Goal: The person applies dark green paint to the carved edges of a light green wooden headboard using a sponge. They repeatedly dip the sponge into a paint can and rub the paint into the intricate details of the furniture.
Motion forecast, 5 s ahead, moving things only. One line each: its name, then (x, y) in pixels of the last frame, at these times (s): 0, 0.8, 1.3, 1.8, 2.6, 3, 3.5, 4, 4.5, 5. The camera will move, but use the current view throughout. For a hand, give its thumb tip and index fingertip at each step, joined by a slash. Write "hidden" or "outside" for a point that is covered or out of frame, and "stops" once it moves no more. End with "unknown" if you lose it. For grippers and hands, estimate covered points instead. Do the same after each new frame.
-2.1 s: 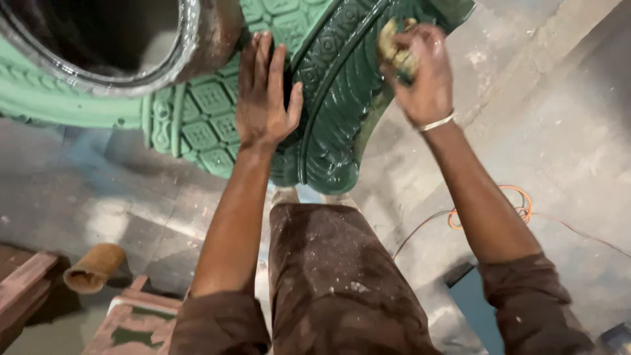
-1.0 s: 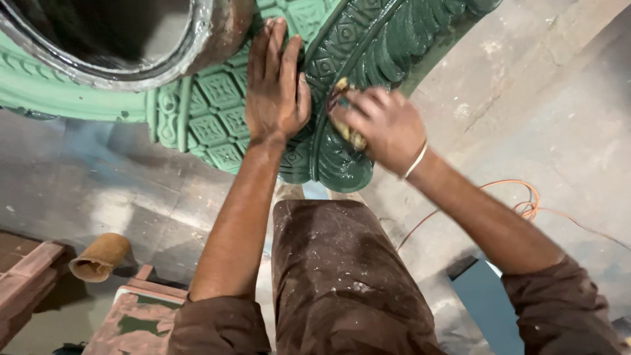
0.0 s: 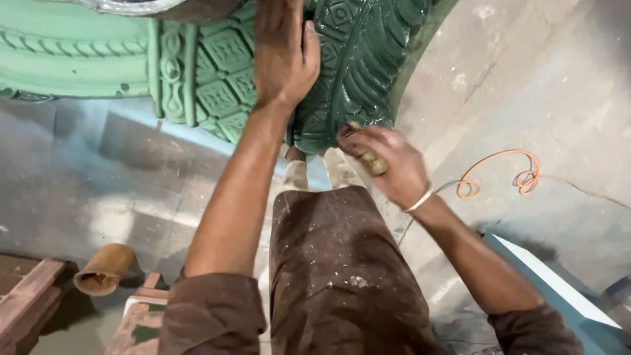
paint-stained yellow-brown sponge: (361, 148) (354, 48) (311, 127) (368, 73) outside outside (394, 92) outside (398, 119) (399, 118)
left hand: (310, 20)/outside (274, 53)/(283, 12) (266, 45)/outside (286, 44)/outside (343, 6)/outside (345, 12)/outside (344, 15)/outside (345, 12)/outside (337, 18)/outside (282, 102)/(274, 78)
right hand: (354, 155)/(349, 132) (361, 51)/(368, 32) (320, 128)/(298, 109) unknown

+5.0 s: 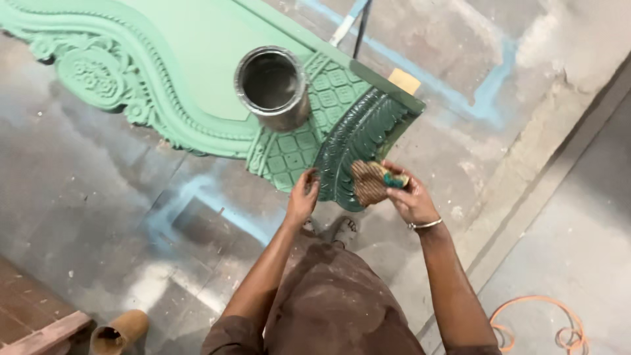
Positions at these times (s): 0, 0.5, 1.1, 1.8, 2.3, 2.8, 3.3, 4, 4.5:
paint-stained yellow-brown sponge: (376, 181) (289, 138) (269, 116) (259, 94) (253, 81) (297, 113) (298, 135) (304, 123) (296, 113)
open metal paint can: (273, 88) (273, 88) (267, 104) (230, 81) (213, 63) (213, 78) stops
left hand: (317, 181)/(315, 170) (220, 121)/(214, 111) (238, 105)/(236, 79) (211, 93)/(201, 64) (209, 86)/(191, 63) (216, 104)/(207, 96) (274, 143)/(268, 122) (280, 140)/(279, 126) (280, 140)/(280, 123)
right hand: (391, 191)/(390, 168) (310, 115)/(290, 118) (282, 101)/(274, 93) (238, 92)/(245, 89) (255, 71)/(253, 67) (292, 110)/(296, 102) (301, 145)/(297, 128) (311, 130)/(308, 118) (291, 114)/(294, 100)

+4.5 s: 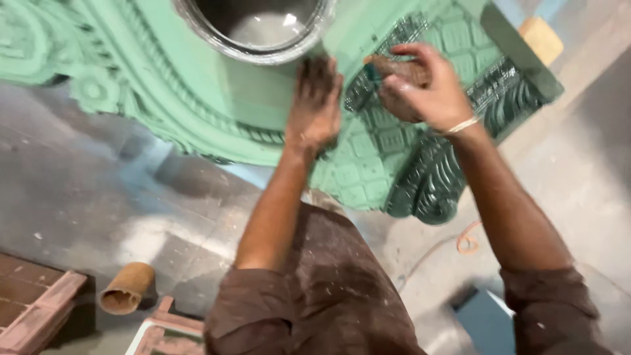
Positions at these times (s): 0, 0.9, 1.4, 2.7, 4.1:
paint-stained yellow-brown sponge: (396, 84) outside outside (403, 70) (447, 12)
left hand: (336, 105)/(339, 75) (344, 93)/(344, 58) (342, 100)/(341, 61) (369, 54)/(381, 28) (369, 58)/(383, 31)
right hand: (389, 85)/(394, 50) outside outside (406, 96)/(396, 72) (451, 44)/(456, 9)

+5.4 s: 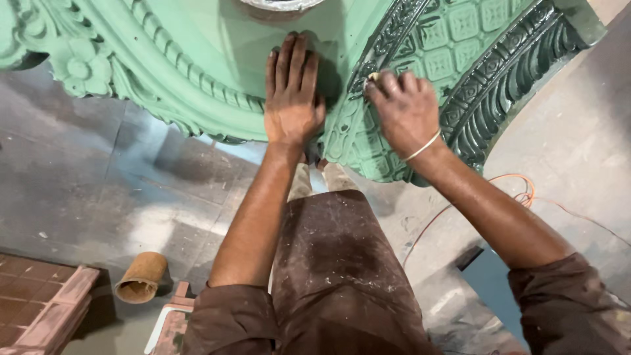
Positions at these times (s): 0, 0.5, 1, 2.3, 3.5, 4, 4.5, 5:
paint-stained yellow-brown sponge: (373, 86) (359, 118) (361, 93) hidden (355, 115) (342, 123) (325, 130) (337, 146)
left hand: (315, 94)/(312, 51) (314, 94)/(310, 52) (313, 93)/(309, 52) (310, 80)/(298, 38) (284, 81)/(281, 36) (292, 81)/(283, 44) (297, 84)/(291, 47) (292, 85)/(288, 49)
right hand: (390, 103)/(374, 88) (375, 117)/(359, 103) (373, 108)/(359, 98) unknown

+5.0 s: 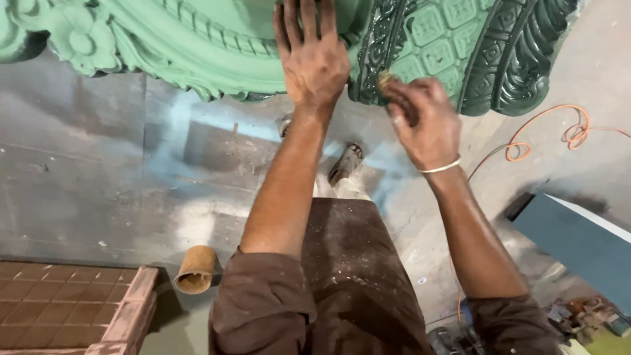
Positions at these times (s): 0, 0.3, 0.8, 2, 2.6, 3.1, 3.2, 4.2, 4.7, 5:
paint-stained yellow-brown sponge: (397, 95) (392, 87) (383, 100) (428, 56) (426, 60) (388, 107) (395, 104) (449, 104) (428, 114) (438, 118)
left hand: (332, 33)/outside (333, 35)/outside (335, 33)/outside (343, 40)/outside (346, 44)/outside (346, 37)/outside (346, 37)/outside (351, 30)/outside (381, 9)/outside (383, 12)/outside
right hand: (385, 109)/(386, 89) (391, 89)/(393, 69) (395, 111)/(390, 96) (420, 60)/(419, 52) (409, 72)/(420, 44) (400, 118)/(398, 102) (408, 112)/(405, 98) (436, 105)/(448, 84) (428, 122)/(427, 114) (437, 117)/(440, 105)

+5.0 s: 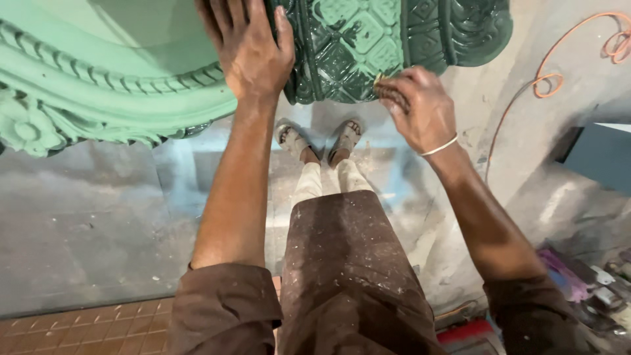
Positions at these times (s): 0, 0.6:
paint-stained yellow-brown sponge: (390, 92) (350, 69)
right hand: (389, 92)/(388, 78) (350, 73)/(361, 63)

